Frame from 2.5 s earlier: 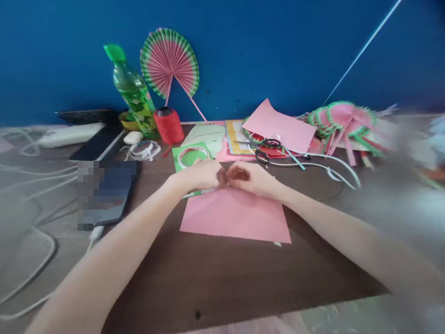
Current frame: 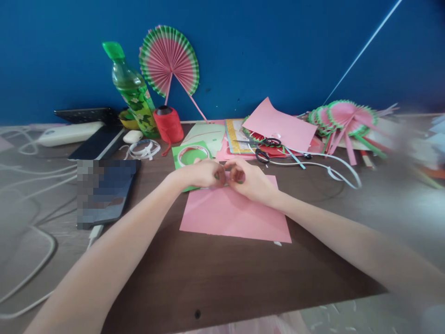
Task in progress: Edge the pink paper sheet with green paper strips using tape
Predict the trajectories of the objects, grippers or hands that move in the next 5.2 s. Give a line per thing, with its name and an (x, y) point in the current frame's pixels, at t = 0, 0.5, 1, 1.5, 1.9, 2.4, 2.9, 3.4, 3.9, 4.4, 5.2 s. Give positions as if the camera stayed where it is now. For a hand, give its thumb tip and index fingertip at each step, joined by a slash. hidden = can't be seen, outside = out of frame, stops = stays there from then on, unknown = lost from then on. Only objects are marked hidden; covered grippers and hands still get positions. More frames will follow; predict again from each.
green paper strip: hidden hidden hidden (213, 186) (213, 187) (202, 190) (204, 189) (209, 187) stops
white tape roll: (194, 156) (194, 156) (194, 156) (194, 156) (194, 156) (196, 158) (197, 157) (226, 144) (227, 145) (232, 149) (233, 152)
left hand: (222, 185)/(221, 186) (222, 185)/(221, 186) (222, 185)/(222, 186) (220, 185)/(221, 184) (221, 185)/(221, 185) (207, 160)/(215, 161) (199, 168)/(198, 167) (234, 158)/(232, 152) (236, 160)/(230, 154) (238, 162)/(235, 163) (242, 158)/(239, 162)
right hand: (234, 182)/(224, 171) (234, 183)/(222, 171) (235, 182)/(226, 173) (238, 169)/(237, 169) (236, 180)/(240, 182) (239, 182)/(239, 181) (240, 167)/(236, 170) (242, 162)/(234, 145) (243, 162)/(242, 152) (241, 158)/(241, 160) (245, 156)/(244, 159)

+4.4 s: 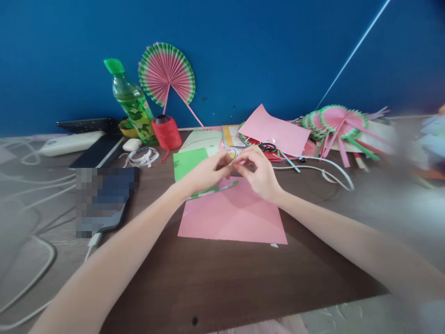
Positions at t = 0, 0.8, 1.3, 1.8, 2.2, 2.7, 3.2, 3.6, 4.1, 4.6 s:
green paper strip: (207, 193) (207, 193) (207, 193) (207, 193) (204, 193) (217, 180) (218, 180) (218, 180) (229, 168) (231, 168)
white tape roll: (226, 157) (227, 159) (227, 160) (212, 151) (194, 161) stops
left hand: (233, 168)/(230, 169) (237, 164)/(234, 169) (239, 163)/(235, 170) (215, 153)/(216, 156) (206, 158)/(205, 156) (231, 172)/(231, 177) (229, 171)/(237, 170) stops
right hand: (236, 164)/(235, 166) (239, 163)/(239, 165) (240, 164)/(240, 166) (238, 163)/(237, 163) (231, 181)/(232, 174) (235, 166)/(236, 164) stops

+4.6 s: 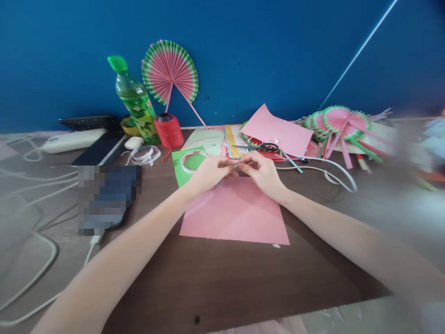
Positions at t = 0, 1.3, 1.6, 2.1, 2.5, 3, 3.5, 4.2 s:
right hand: (238, 164)/(239, 166) (241, 165)/(234, 166) (240, 166)/(234, 168) (239, 168)/(236, 175) (240, 169)/(237, 176) (241, 168)/(236, 171) (245, 162)/(242, 165) (274, 140)/(270, 140)

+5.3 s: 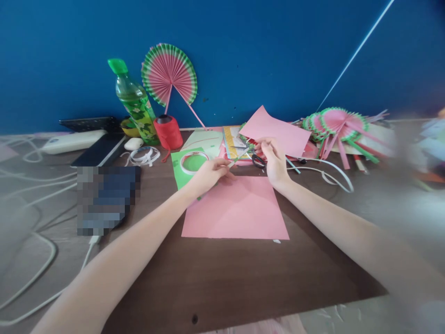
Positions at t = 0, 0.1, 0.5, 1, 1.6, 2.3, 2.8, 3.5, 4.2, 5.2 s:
left hand: (228, 169)/(236, 168) (226, 169)/(235, 165) (227, 173)/(237, 160) (231, 168)/(240, 167) (229, 170)/(241, 167) (230, 169)/(238, 166) (227, 164)/(232, 169) (239, 167)/(238, 175) (231, 166)/(239, 165) (232, 171)/(239, 178)
right hand: (262, 143)/(257, 145) (258, 147)/(257, 145) (244, 160)/(239, 161) (238, 165)/(236, 168) (239, 165)/(238, 169) (249, 156)/(248, 157) (312, 127)/(307, 131) (236, 161)/(236, 156) (247, 152)/(243, 154) (240, 166)/(235, 169)

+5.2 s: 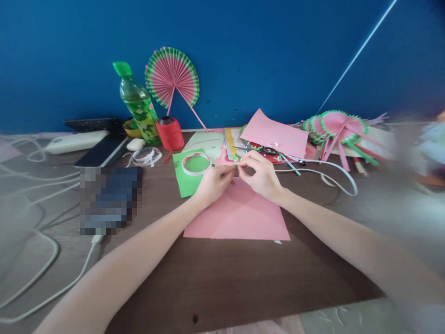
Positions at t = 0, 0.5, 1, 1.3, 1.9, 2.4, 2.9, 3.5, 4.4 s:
green paper strip: (236, 164) (235, 164) (228, 160) (227, 160) (235, 163) (236, 164) (236, 165) (237, 166) (255, 132)
left hand: (233, 172)/(240, 179) (232, 171)/(241, 171) (229, 163)/(236, 170) (225, 169)/(231, 169) (232, 169)/(234, 170) (234, 169)/(235, 169) (233, 170)/(236, 171) (232, 171)/(235, 174) (180, 142)/(181, 150)
right hand: (241, 167)/(236, 170) (247, 156)/(245, 160) (308, 129)/(301, 125) (296, 132)/(284, 128) (240, 166)/(239, 169) (240, 167)/(240, 171) (240, 168)/(239, 174) (240, 169)/(236, 174) (259, 135)/(256, 138)

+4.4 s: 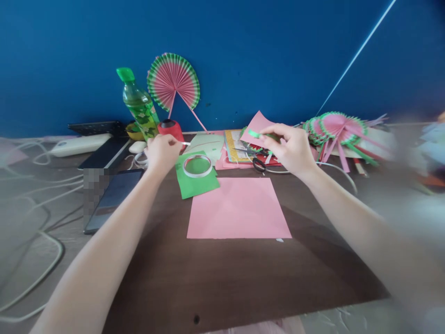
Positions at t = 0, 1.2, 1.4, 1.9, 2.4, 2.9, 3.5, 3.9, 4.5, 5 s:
pink paper sheet: (237, 208) (237, 208) (237, 208) (240, 212) (240, 212) (240, 212) (240, 212) (240, 212) (247, 223) (247, 224)
green paper strip: (254, 135) (245, 188) (244, 192) (247, 182) (236, 171) (247, 177) (240, 180) (238, 181) (231, 194) (231, 190)
white tape roll: (197, 166) (182, 165) (182, 165) (181, 165) stops
green paper sheet: (197, 175) (179, 175) (180, 175) (176, 179) (177, 174) stops
left hand: (181, 145)/(182, 152) (187, 188)/(199, 164) (194, 188)/(202, 162) (205, 177)/(207, 157) (231, 157)/(237, 176) (236, 188)/(239, 188) (214, 183)/(218, 181) (212, 185)/(216, 180) (212, 197)/(213, 196) (210, 193)/(208, 189)
right hand: (258, 138)/(255, 141) (252, 187)/(249, 193) (254, 189)/(254, 195) (253, 183)/(255, 187) (249, 174)/(244, 177) (262, 167)/(258, 171) (251, 177)/(252, 180) (251, 182)/(250, 180) (245, 193)/(249, 191) (242, 191)/(247, 190)

